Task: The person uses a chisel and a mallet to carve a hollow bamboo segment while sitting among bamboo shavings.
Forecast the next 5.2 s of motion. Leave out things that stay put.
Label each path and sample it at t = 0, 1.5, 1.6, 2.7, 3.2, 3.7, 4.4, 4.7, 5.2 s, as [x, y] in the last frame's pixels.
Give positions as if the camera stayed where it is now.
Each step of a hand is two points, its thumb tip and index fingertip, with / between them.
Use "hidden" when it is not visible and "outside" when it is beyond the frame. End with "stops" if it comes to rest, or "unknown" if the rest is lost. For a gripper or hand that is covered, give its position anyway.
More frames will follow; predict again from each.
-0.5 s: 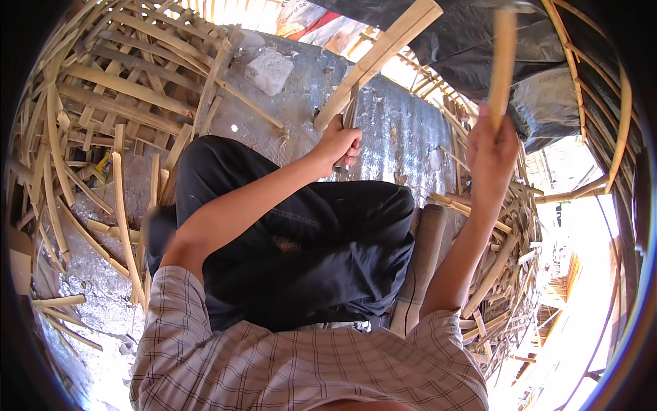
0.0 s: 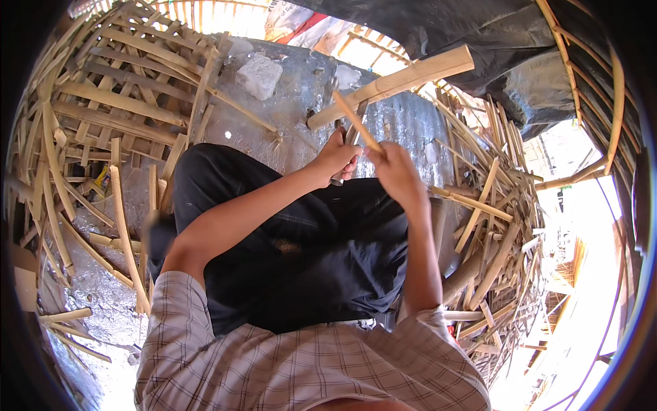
wooden-handled hammer: [358, 124] [343, 185] [360, 187] [556, 103] [395, 102] [458, 76] [495, 83] [381, 118] [509, 120]
metal chisel blade: [349, 139] [330, 115] [337, 117] [337, 119] [327, 107] [332, 113] [342, 124] [339, 124] [335, 116]
long bamboo segment: [392, 84] [346, 51] [357, 48] [359, 62] [338, 43] [343, 59] [365, 69] [372, 64] [352, 63]
left hand: [361, 153]/[354, 141] [343, 130]/[336, 122] [350, 132]/[343, 125] [351, 135]/[342, 129] [343, 123]/[333, 118] [347, 127]/[340, 124] [352, 139]/[344, 134] [350, 138]/[342, 132] [348, 131]/[342, 127]
right hand: [370, 148]/[377, 154] [353, 187]/[361, 187] [369, 186]/[377, 187] [526, 117]/[511, 138] [396, 129]/[394, 140] [416, 110]/[416, 116] [457, 112]/[450, 115] [387, 143]/[389, 149] [462, 114]/[451, 121]

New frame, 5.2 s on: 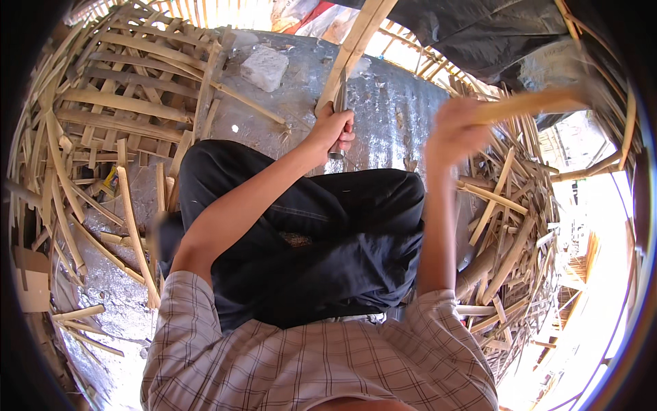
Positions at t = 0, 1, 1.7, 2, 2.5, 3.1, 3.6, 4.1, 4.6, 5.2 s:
wooden-handled hammer: [521, 105] [353, 167] [370, 111] [444, 64] [371, 107] [408, 96] [492, 58] [393, 89] [400, 99] [423, 58]
metal chisel blade: [340, 105] [328, 104] [344, 111] [345, 112] [335, 105] [342, 113] [341, 115] [339, 111] [340, 111] [316, 97]
long bamboo segment: [353, 49] [338, 44] [373, 51] [373, 53] [352, 45] [368, 55] [366, 57] [359, 58] [361, 59] [326, 40]
left hand: [354, 119]/[347, 116] [342, 116]/[333, 112] [356, 124]/[348, 121] [357, 128]/[349, 126] [346, 121]/[338, 118] [353, 127]/[346, 124] [353, 129]/[345, 124] [350, 127]/[341, 127] [351, 126]/[344, 123] [328, 109]/[320, 112]
right hand: [471, 99]/[460, 106] [366, 161]/[374, 170] [376, 137]/[382, 146] [440, 116]/[433, 140] [377, 131]/[383, 136] [397, 115]/[402, 120] [478, 89]/[471, 107] [399, 120]/[405, 134] [395, 127]/[397, 132] [405, 88]/[405, 104]

